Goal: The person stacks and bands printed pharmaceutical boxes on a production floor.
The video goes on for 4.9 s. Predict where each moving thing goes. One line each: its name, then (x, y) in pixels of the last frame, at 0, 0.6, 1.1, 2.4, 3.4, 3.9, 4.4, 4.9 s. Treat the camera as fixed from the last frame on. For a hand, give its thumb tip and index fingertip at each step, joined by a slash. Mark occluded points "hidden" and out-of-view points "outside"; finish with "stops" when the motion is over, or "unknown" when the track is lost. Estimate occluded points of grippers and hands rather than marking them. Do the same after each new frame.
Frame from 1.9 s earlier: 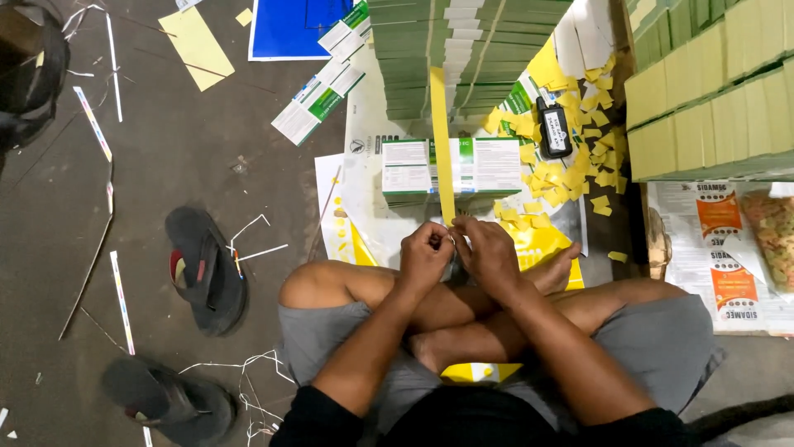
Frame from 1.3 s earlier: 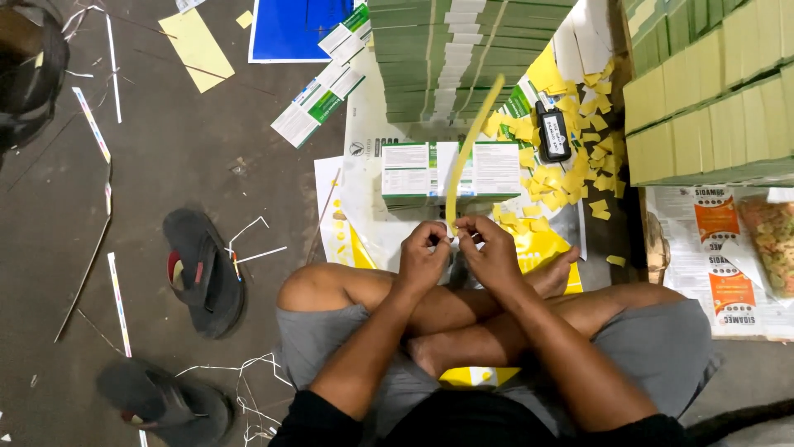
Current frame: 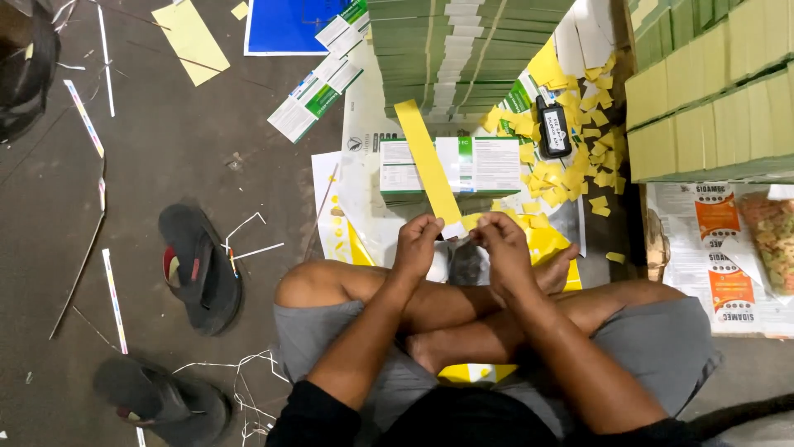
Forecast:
yellow-backed white paper band: (429, 166) (445, 163) (472, 158) stops
left hand: (439, 221)/(443, 233) (438, 221)/(440, 232) (440, 216)/(441, 230) (612, 267)/(621, 286) (541, 228)/(540, 237) (537, 222)/(535, 233) (540, 224)/(537, 234) (513, 221)/(515, 236)
right hand: (483, 222)/(480, 221) (526, 202)/(524, 199) (502, 208)/(502, 204) outside outside outside outside outside

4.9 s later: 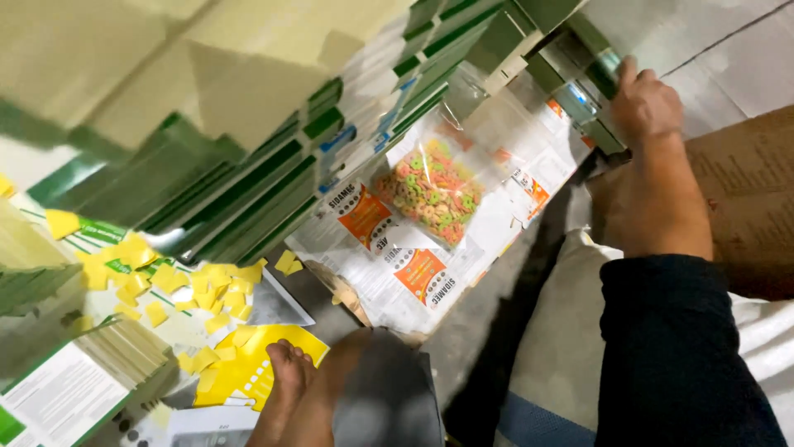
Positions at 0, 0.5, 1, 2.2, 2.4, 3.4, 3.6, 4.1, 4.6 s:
stack of green and white printed boxes: (593, 62) (646, 86) hidden outside outside outside outside outside outside
left hand: (274, 342)/(290, 351) (242, 376)/(261, 383) outside outside outside outside outside outside outside
right hand: (621, 82)/(627, 65) (677, 103)/(683, 82) unknown

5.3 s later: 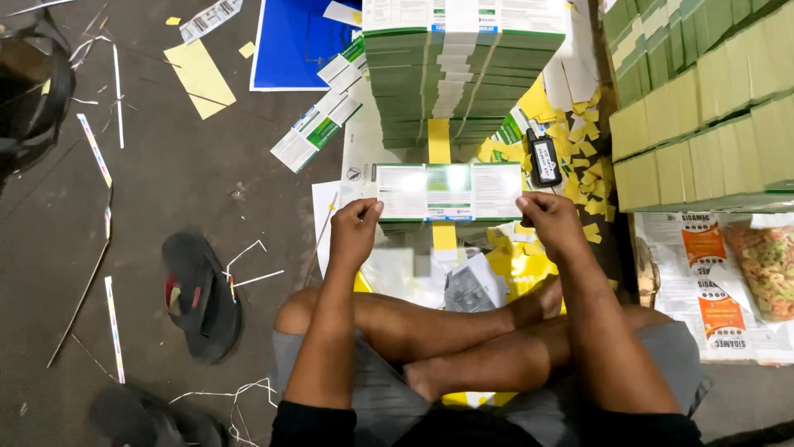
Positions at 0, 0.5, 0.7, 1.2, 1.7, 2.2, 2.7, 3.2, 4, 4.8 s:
yellow-backed white paper band: (439, 147) (439, 147) (439, 147) (439, 147) (439, 147) (439, 147) (439, 147) (433, 144) (425, 189) (427, 195)
left hand: (379, 205)/(377, 202) (381, 206)/(377, 204) (381, 206)/(377, 203) (382, 206)/(378, 205) (382, 207)/(377, 207) (434, 230)/(430, 214) (434, 228)/(430, 211) stops
right hand: (519, 201)/(515, 200) (515, 202)/(514, 202) (515, 202)/(513, 201) (512, 203)/(514, 202) (510, 203)/(514, 204) (506, 206)/(512, 204) (462, 162)/(467, 150) (440, 157)/(450, 138) (441, 207)/(437, 197) (447, 227)/(438, 208)

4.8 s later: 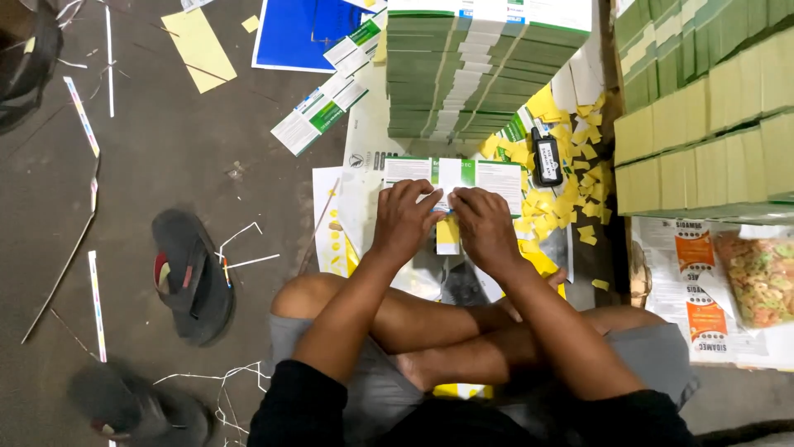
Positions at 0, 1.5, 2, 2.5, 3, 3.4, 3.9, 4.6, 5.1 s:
left hand: (442, 218)/(441, 195) (424, 211)/(440, 176) (439, 223)/(445, 182) (363, 161)/(353, 141) (344, 163)/(346, 153) (349, 163)/(353, 151) (349, 164)/(355, 154) (353, 161)/(359, 154) (354, 162)/(362, 155)
right hand: (460, 219)/(453, 198) (450, 192)/(460, 190) (448, 174)/(474, 144) (578, 122)/(581, 117) (564, 112)/(564, 115) (564, 116)/(568, 114) (570, 112)/(568, 113) (580, 116)/(585, 104) (555, 124)/(558, 129)

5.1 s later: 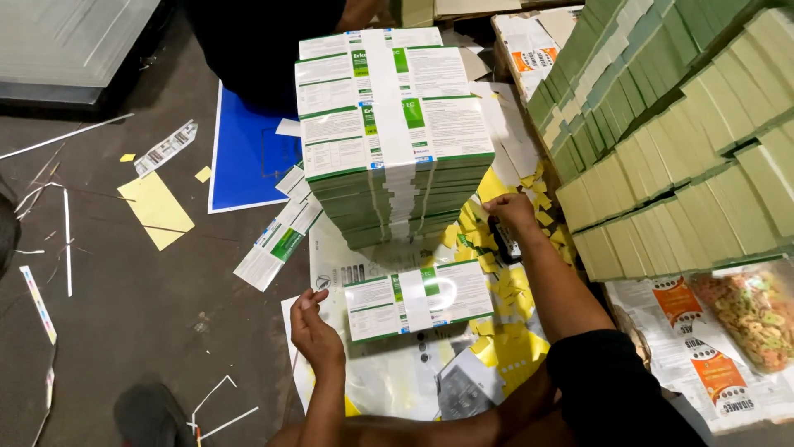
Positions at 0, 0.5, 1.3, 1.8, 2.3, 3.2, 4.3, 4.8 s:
yellow-backed white paper band: (491, 199) (516, 217) (392, 291) (400, 286) (387, 295) (386, 293) (384, 294) (379, 300)
left hand: (303, 302)/(312, 290) (304, 299)/(308, 288) (424, 370)/(426, 365) (423, 376)/(425, 370) (421, 381)/(422, 375) stops
right hand: (484, 206)/(489, 209) (535, 220)/(531, 216) (433, 384)/(429, 363) (429, 377)/(426, 357) (429, 380)/(423, 358) (430, 378)/(436, 347) (428, 381)/(427, 346) (431, 379)/(425, 348)

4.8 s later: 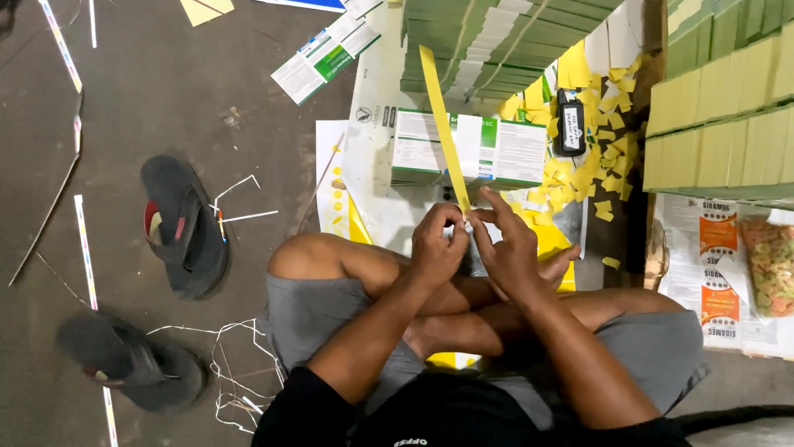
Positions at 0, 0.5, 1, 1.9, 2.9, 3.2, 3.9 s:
yellow-backed white paper band: (443, 130) (457, 130) (446, 137) (453, 142) (436, 98) hidden hidden
left hand: (462, 223)/(459, 218) (463, 222)/(462, 220) (461, 206)/(463, 218) (435, 198)/(444, 214) (554, 233)/(551, 240) (584, 237)/(582, 246) (556, 225)/(555, 239)
right hand: (473, 223)/(481, 190) (474, 220)/(476, 211) (478, 220)/(478, 213) (579, 184)/(579, 173) outside outside outside

